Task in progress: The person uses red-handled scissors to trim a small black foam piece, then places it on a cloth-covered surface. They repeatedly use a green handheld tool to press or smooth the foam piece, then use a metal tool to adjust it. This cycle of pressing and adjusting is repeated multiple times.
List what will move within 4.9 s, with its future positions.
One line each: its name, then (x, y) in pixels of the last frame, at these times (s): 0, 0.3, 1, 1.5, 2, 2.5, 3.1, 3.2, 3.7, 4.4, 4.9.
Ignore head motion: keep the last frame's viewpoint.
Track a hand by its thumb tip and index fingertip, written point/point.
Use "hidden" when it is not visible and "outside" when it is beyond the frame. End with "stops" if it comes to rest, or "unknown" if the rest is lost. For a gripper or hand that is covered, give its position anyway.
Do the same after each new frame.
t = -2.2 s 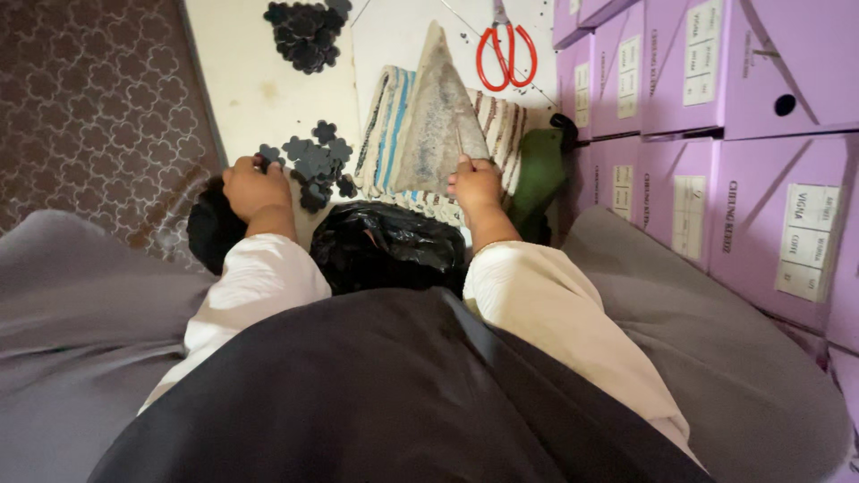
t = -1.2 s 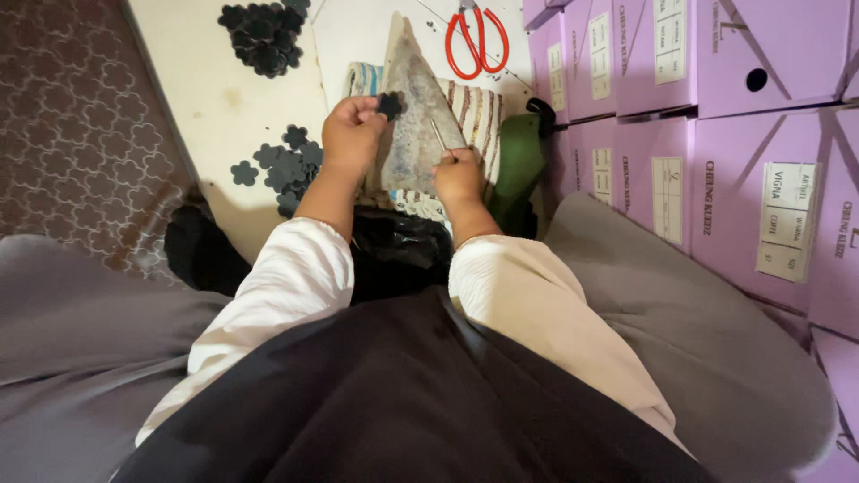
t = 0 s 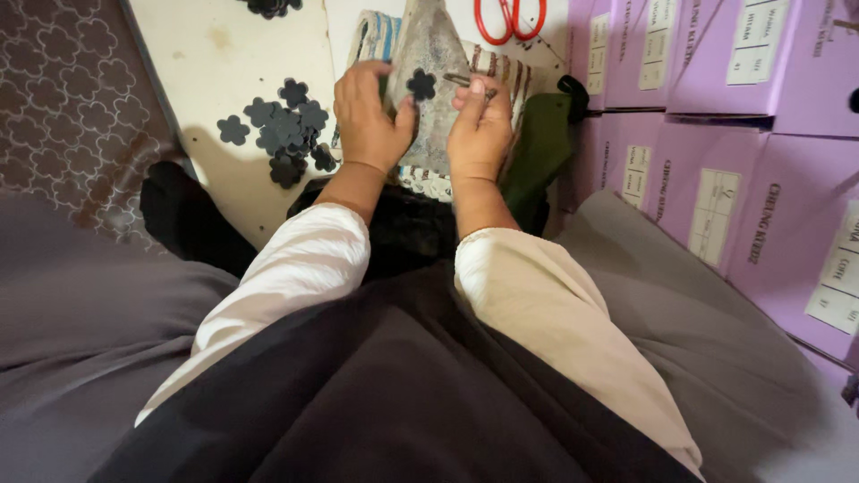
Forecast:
black foam flower: (421, 85) (418, 82) (417, 80) (415, 81) (414, 77) (413, 78) (414, 71) (414, 71) (410, 66) (407, 62) (406, 60)
thin metal punch tool: (467, 83) (448, 90) (441, 88) (443, 82) (439, 82) (438, 79) (437, 75) (437, 72) (436, 67) (433, 59) (431, 60)
left hand: (408, 98)/(388, 67) (412, 89)/(369, 54) (413, 90)/(365, 53) (389, 86)/(359, 54) (411, 86)/(362, 47) (381, 66)/(361, 50) (409, 78)/(412, 55) (411, 88)/(406, 47) (407, 81)/(371, 7) (422, 73)/(423, 39) (392, 76)/(373, 25)
right hand: (477, 80)/(473, 77) (453, 86)/(449, 84) (442, 88)/(441, 86) (439, 81)/(436, 81) (440, 79)/(441, 77) (435, 75)/(435, 73) (435, 69)/(437, 66) (435, 69)/(437, 66) (432, 63)/(436, 60) (425, 57)/(429, 55) (429, 56)/(430, 52)

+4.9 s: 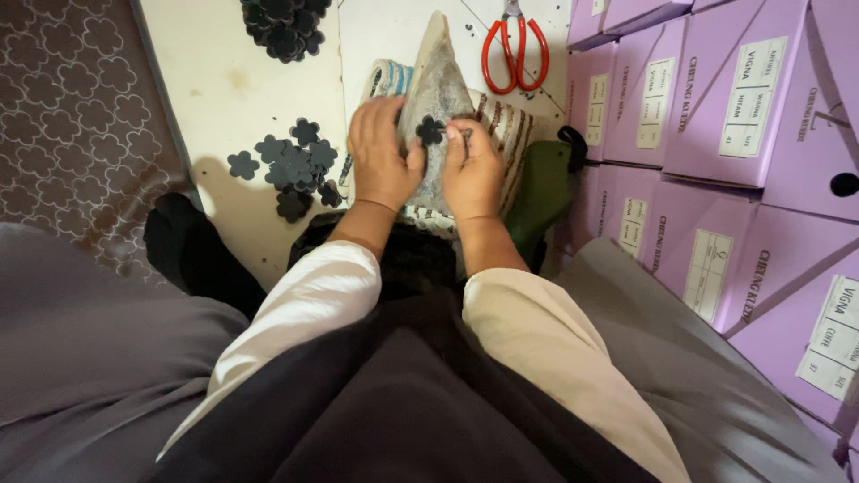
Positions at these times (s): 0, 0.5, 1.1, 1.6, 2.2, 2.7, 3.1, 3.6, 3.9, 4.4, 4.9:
left hand: (415, 143)/(402, 99) (417, 149)/(424, 138) (418, 151)/(422, 138) (418, 150)/(423, 139) (417, 155)/(428, 144) (416, 153)/(425, 143) (415, 154)/(426, 147) (414, 153)/(425, 145) (412, 152)/(413, 138) (417, 153)/(405, 119) (427, 145)/(424, 115)

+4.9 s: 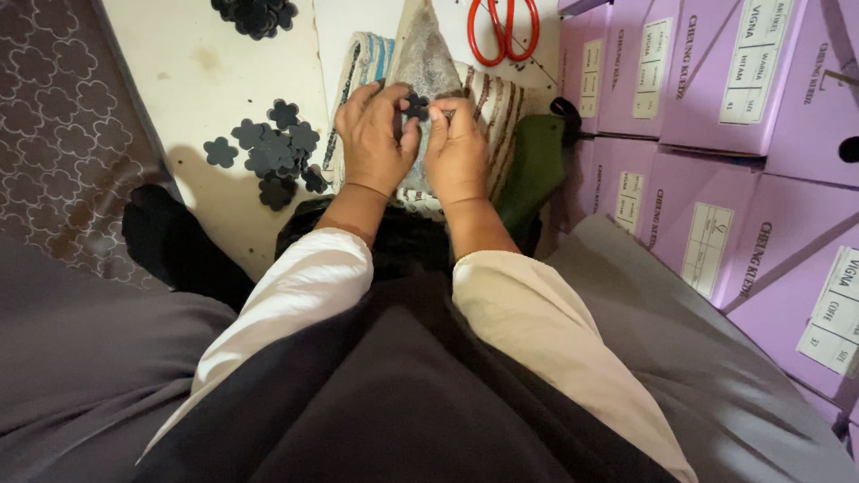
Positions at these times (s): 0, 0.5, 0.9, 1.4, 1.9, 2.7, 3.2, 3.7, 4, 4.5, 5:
thin metal punch tool: (439, 110) (436, 109) (433, 108) (435, 100) (396, 114) (398, 131) (411, 113) (411, 111) (411, 115) (409, 121) (405, 119)
green plastic shoe last: (534, 162) (534, 162) (534, 162) (534, 162) (534, 162) (534, 162) (531, 178) (511, 112) (452, 132) (523, 68) (482, 82)
left hand: (410, 122)/(405, 90) (405, 127)/(388, 86) (428, 114)/(427, 88) (422, 107)/(425, 98) (392, 114)/(399, 104) (395, 133)/(398, 124) (408, 121)/(407, 112) (400, 122)/(407, 112) (401, 128)/(407, 116) stops
right hand: (434, 109)/(438, 105) (432, 109)/(437, 105) (429, 107)/(435, 102) (421, 96)/(433, 83) unknown

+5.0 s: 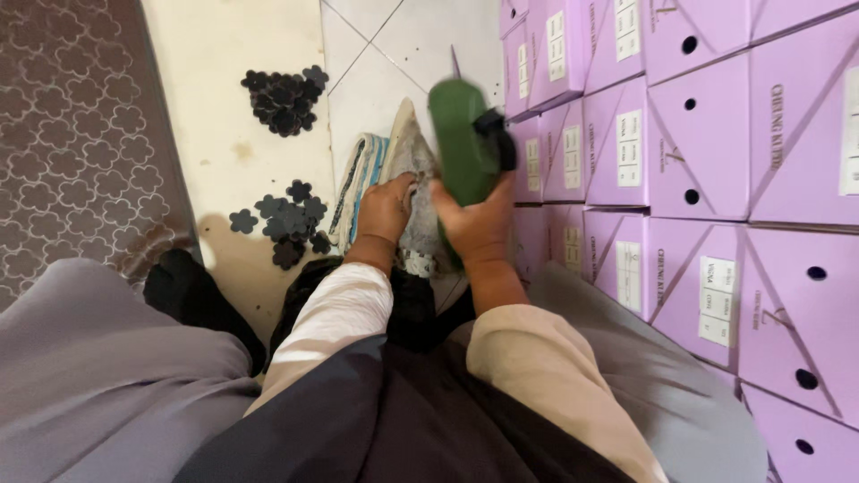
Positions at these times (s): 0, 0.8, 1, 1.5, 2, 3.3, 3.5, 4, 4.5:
thin metal punch tool: (417, 180) hidden hidden hidden hidden (414, 186) (418, 184) (425, 186) (433, 188)
green plastic shoe last: (464, 158) (435, 191) (440, 183) (439, 194) (434, 195) (492, 191) (500, 213) (508, 227) (508, 227)
left hand: (413, 185)/(414, 178) (412, 183)/(415, 175) (413, 185)/(415, 176) (409, 189)/(412, 184) (406, 187)/(409, 185) (409, 189)/(414, 184) (414, 188)/(417, 180) (409, 197)/(400, 162) (407, 201)/(403, 179)
right hand: (436, 189)/(475, 159) (413, 219)/(447, 179) (421, 210)/(455, 170) (421, 226)/(455, 183) (418, 213)/(448, 172) (458, 212)/(502, 193) (473, 226)/(512, 212) (474, 192)/(492, 168) (429, 187)/(428, 180)

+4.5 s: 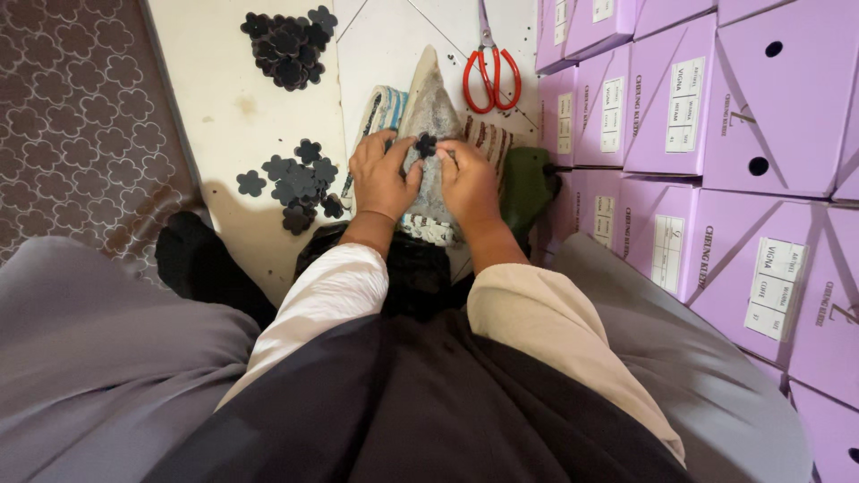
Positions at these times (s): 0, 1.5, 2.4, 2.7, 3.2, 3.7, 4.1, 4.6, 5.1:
black foam flower: (425, 145) (408, 155) hidden hidden hidden hidden hidden hidden hidden
black foam flower: (251, 182) (251, 182) (254, 182) (254, 181) (250, 176) (367, 124) (428, 150) stops
thin metal punch tool: (447, 153) hidden (473, 194) (469, 188) (471, 190) (488, 182) (486, 173) (488, 162) (484, 157)
left hand: (418, 167)/(413, 141) (412, 160)/(398, 144) (254, 164)/(230, 152) (253, 192)/(223, 178) (279, 178)/(257, 172) (397, 140)/(396, 133) (447, 165)/(460, 152) (437, 159)/(437, 141) (429, 148)/(428, 144)
right hand: (442, 151)/(441, 143) (496, 211)/(478, 214) (467, 193)/(463, 194) (462, 187)/(455, 188) (462, 188)/(461, 188) (477, 187)/(474, 188) (477, 177)/(476, 179) (475, 169)/(482, 159) (485, 155)/(484, 150)

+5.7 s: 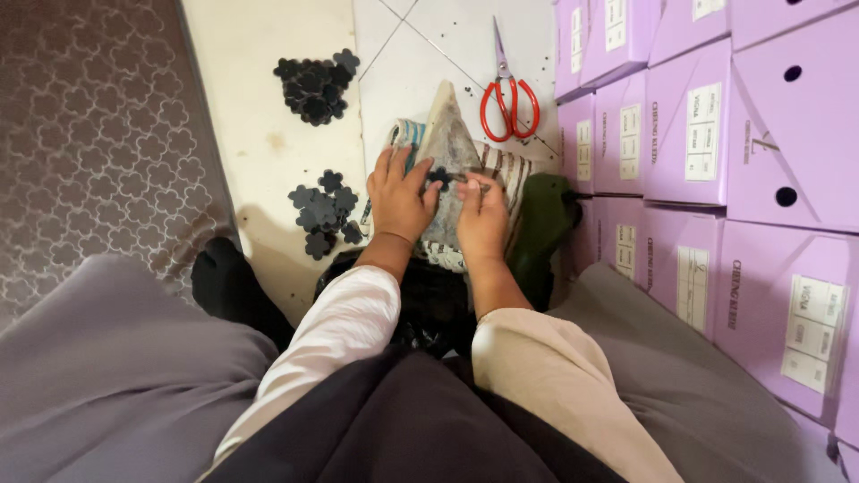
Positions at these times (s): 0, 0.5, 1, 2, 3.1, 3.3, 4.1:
thin metal punch tool: (470, 182) (483, 189) (482, 182) (461, 187) (455, 183) (453, 182) (446, 164)
left hand: (437, 186)/(431, 163) (444, 185)/(442, 180) (440, 184)/(439, 177) (438, 189)/(432, 179) (427, 192)/(414, 162) (444, 185)/(445, 164) (443, 170)/(443, 160)
right hand: (473, 182)/(470, 178) (493, 183)/(487, 180) (487, 182)/(485, 178) (458, 189)/(460, 182) (452, 185)/(450, 177) (449, 182)/(449, 176) (529, 232)/(571, 248)

